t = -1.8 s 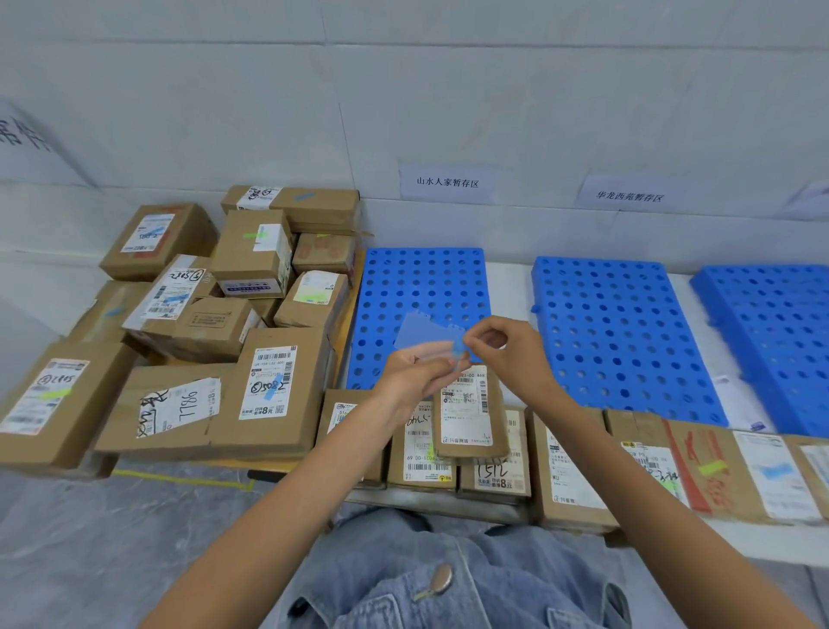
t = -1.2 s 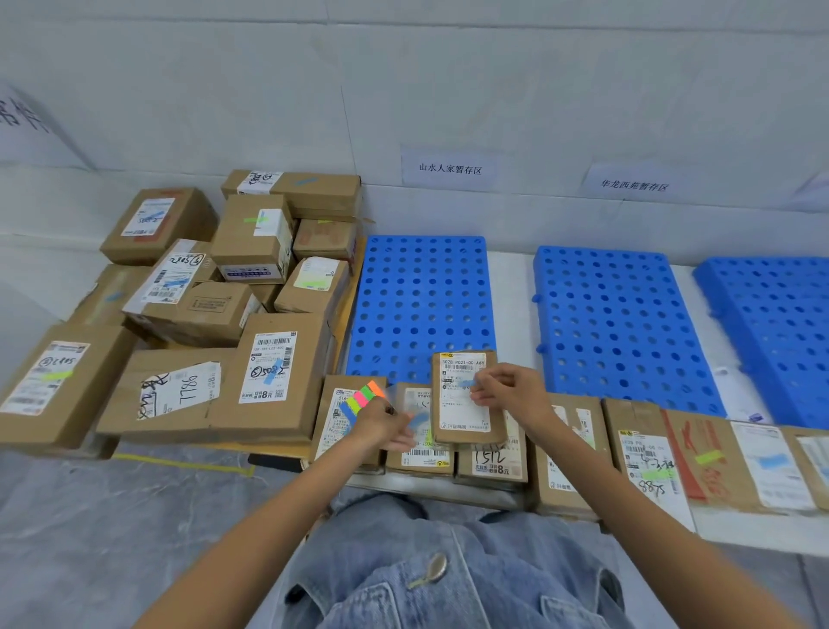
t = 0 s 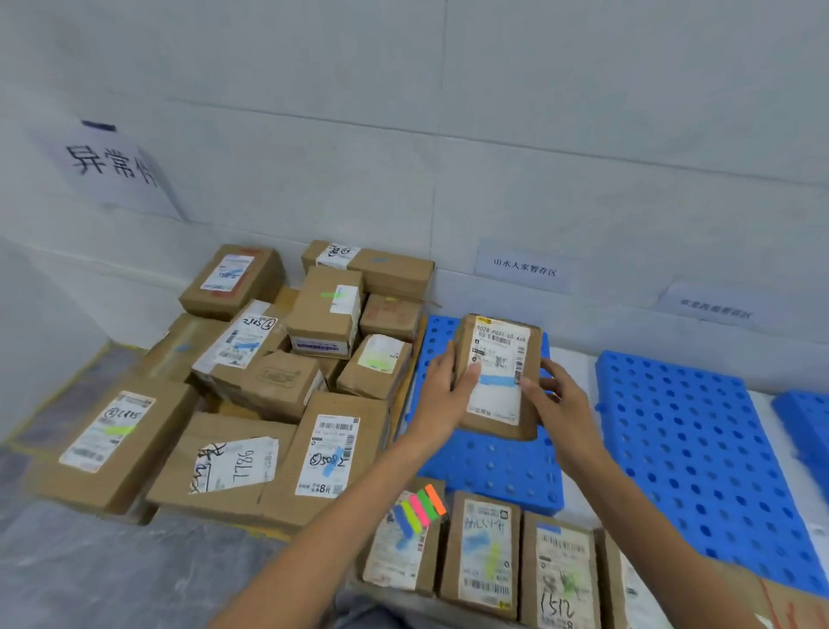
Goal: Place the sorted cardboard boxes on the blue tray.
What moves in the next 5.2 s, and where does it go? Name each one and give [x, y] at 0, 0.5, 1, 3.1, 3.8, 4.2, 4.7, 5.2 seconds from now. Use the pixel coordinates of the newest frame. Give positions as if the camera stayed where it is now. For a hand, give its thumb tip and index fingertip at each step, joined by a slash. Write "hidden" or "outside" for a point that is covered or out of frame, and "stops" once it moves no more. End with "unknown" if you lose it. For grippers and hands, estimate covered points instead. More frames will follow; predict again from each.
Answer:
small cardboard box with yellow-cornered label: [497, 376] [255, 227] [285, 266] [291, 285] stops
cardboard box with large black signature: hidden hidden hidden [322, 285] [282, 262] [291, 267] [489, 403] [556, 532]
cardboard box with green tab and purple stripe: [326, 310] [326, 310] [320, 301] [363, 331] stops
left hand: [482, 360]/[470, 339] [239, 218]/[247, 224] [273, 252]/[273, 256] [320, 279]/[329, 277] [283, 234]/[284, 234] [268, 283]/[260, 258] [456, 412]/[466, 387] [492, 515]/[496, 501]
right hand: [523, 377]/[529, 354] [290, 234]/[309, 224] [331, 282]/[316, 274] [331, 274]/[326, 277] [311, 265]/[305, 256] [321, 280]/[310, 262] [524, 403]/[506, 387] [589, 533]/[580, 531]

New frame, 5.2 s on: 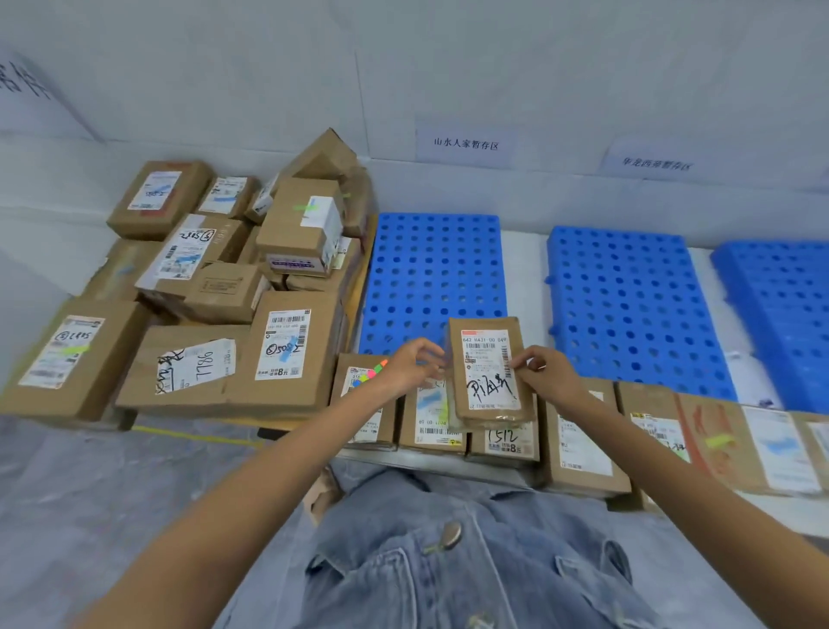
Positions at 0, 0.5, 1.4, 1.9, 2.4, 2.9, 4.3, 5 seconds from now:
clear plastic sticker sheet: hidden [419, 362] [466, 282] [463, 298] [412, 385] hidden [522, 275] [780, 360]
blue sticky tab: hidden hidden hidden [488, 298] [495, 350] hidden [500, 360] [500, 360]
left hand: [436, 370]/[439, 359] [426, 374]/[411, 352] [470, 271]/[473, 267] [463, 288]/[465, 283] [411, 377]/[405, 362] [493, 360]/[452, 329] [517, 255]/[516, 253] [600, 274]/[612, 276]
right hand: [521, 371]/[512, 370] [520, 371]/[513, 372] [484, 292]/[481, 271] [494, 298]/[492, 297] [508, 352]/[503, 348] [512, 378]/[504, 369] [555, 274]/[546, 282] [784, 379]/[777, 382]

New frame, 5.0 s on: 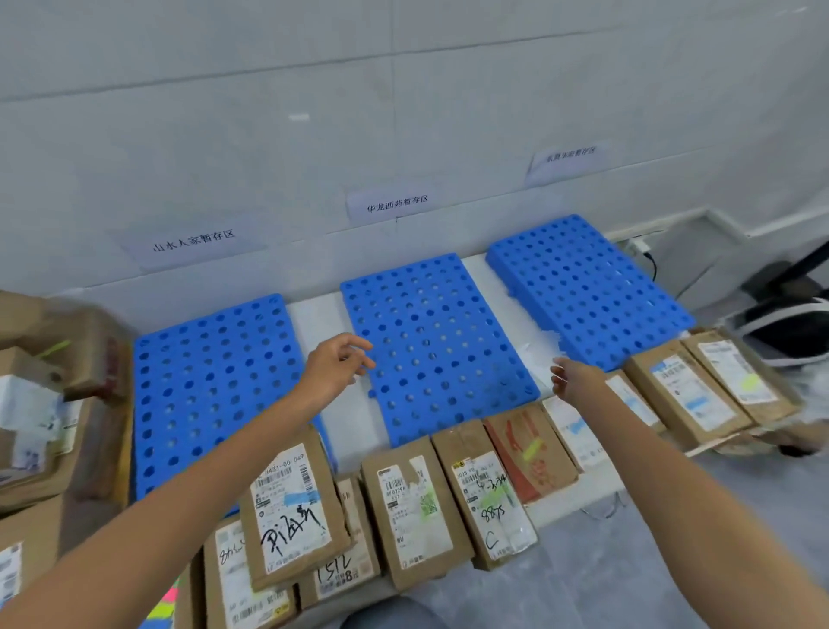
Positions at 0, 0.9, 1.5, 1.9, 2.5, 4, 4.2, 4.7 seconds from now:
cardboard box with large black signature: [290, 508] [252, 486] outside outside outside outside stops
left hand: [359, 351]/[370, 349] [230, 468]/[224, 450] outside outside outside outside outside outside
right hand: [557, 366]/[555, 369] [267, 471]/[258, 433] outside outside outside [17, 331]/outside outside outside

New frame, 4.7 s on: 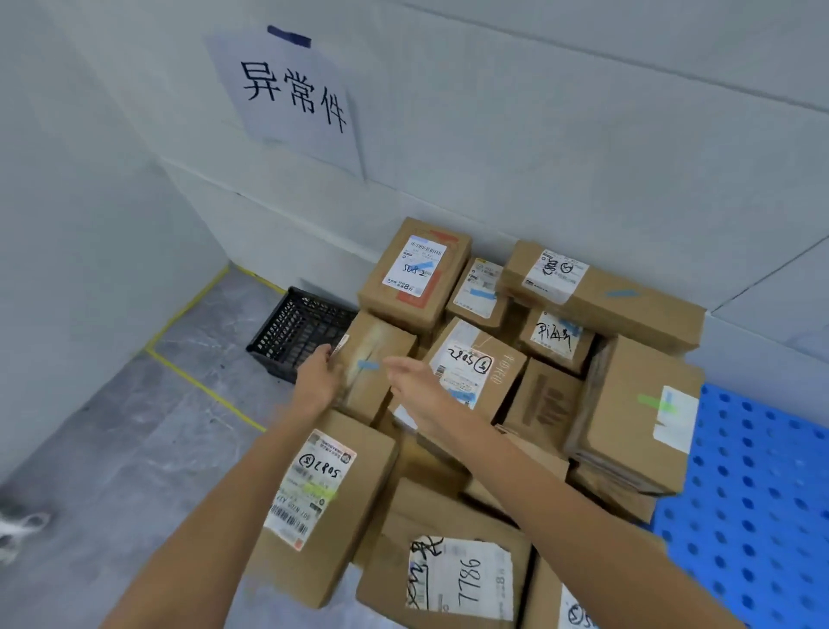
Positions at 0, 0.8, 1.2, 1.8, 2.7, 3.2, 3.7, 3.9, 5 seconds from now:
cardboard box with green tab and purple stripe: [639, 412] [639, 412] [639, 412] [639, 412] [654, 411] [500, 339] [468, 343] stops
cardboard box with handwritten label and printed back: [544, 403] [544, 403] [544, 403] [544, 403] [544, 403] [544, 403] [544, 403] [549, 398] [798, 474]
small cardboard box with printed text panel: [525, 469] [525, 469] [517, 478] [517, 478] stops
left hand: [337, 365]/[331, 350] [366, 383]/[388, 350] [501, 432]/[514, 404] [501, 429]/[513, 419] [634, 424]/[619, 383] [478, 329]/[470, 302] [584, 399]/[598, 377] [563, 429]/[552, 402] [725, 443]/[760, 419]
right hand: [391, 375]/[380, 360] [510, 396]/[494, 382] [523, 419]/[525, 409] [533, 476]/[552, 442] [707, 446]/[719, 418] [530, 374]/[529, 342] [595, 425]/[589, 404] [581, 432]/[577, 414] [771, 445]/[777, 421]

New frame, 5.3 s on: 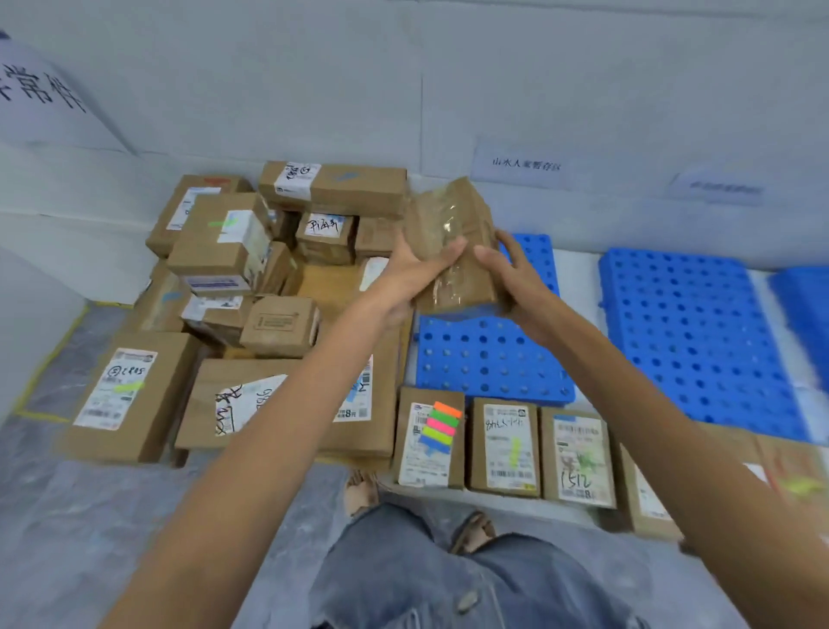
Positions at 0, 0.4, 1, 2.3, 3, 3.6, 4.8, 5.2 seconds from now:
cardboard box with handwritten label and printed back: [453, 249] [566, 390] [556, 443] [563, 464] stops
pad of multicolored sticky tabs: [440, 427] [440, 427] hidden [458, 423] [540, 361] [557, 400] [576, 434] [573, 447]
left hand: [468, 235]/[422, 225] [526, 343]/[515, 339] [487, 404]/[471, 390] [467, 443]/[437, 410] [531, 355]/[527, 346] [529, 368]/[539, 379] [539, 374]/[560, 412] [539, 379]/[560, 414]
right hand: [473, 244]/[486, 232] [555, 349]/[568, 331] [566, 404]/[571, 385] [581, 405]/[569, 394] [553, 355]/[554, 327] [541, 413]/[531, 377] [550, 443]/[542, 419] [558, 439]/[551, 429]

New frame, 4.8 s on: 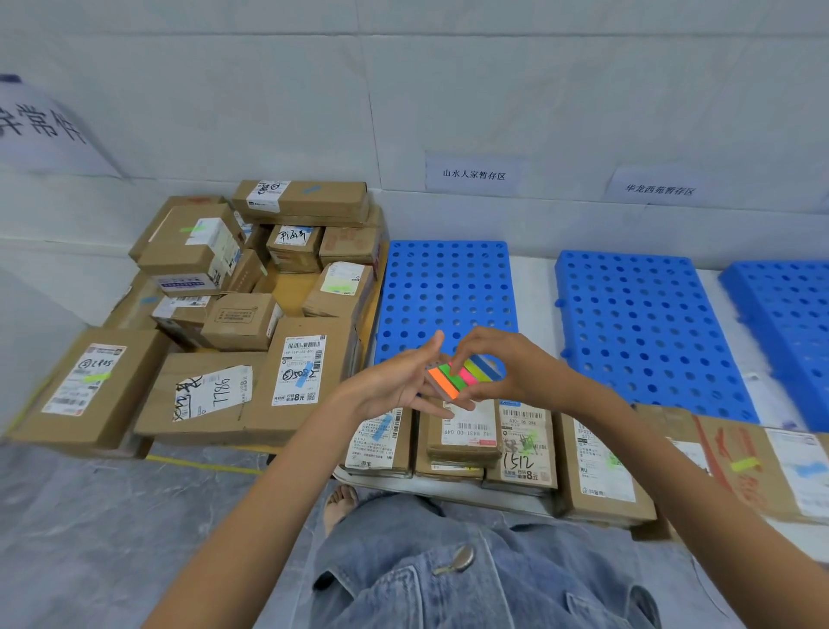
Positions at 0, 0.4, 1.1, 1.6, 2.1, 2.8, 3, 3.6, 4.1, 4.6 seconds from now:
cardboard box with handwritten label and printed back: [465, 421] [465, 421] [465, 421] [465, 421] [465, 421] [465, 421] [465, 421] [463, 403] [435, 345] [255, 207]
pad of multicolored sticky tabs: [464, 375] [460, 387] [467, 374] [476, 364] [472, 369] [389, 403] [395, 410] stops
yellow-green sticky tab: hidden hidden hidden hidden hidden [473, 389] [468, 393] [460, 368] [454, 348] [454, 348]
left hand: [447, 334]/[475, 374] [447, 339]/[478, 378] [461, 372]/[477, 369] [471, 369]/[484, 359] [478, 370]/[484, 367] [384, 412]/[385, 399] [391, 413]/[390, 404] [467, 379]/[438, 384] [423, 332]/[410, 328] [269, 218]/[273, 218]
right hand: [454, 395]/[451, 376] [462, 391]/[458, 384] [474, 367]/[479, 378] [471, 365]/[482, 370] [466, 357]/[471, 366] [480, 376]/[483, 382] [483, 395]/[482, 393] [470, 388]/[489, 386] [476, 341]/[478, 339] [307, 237]/[305, 235]

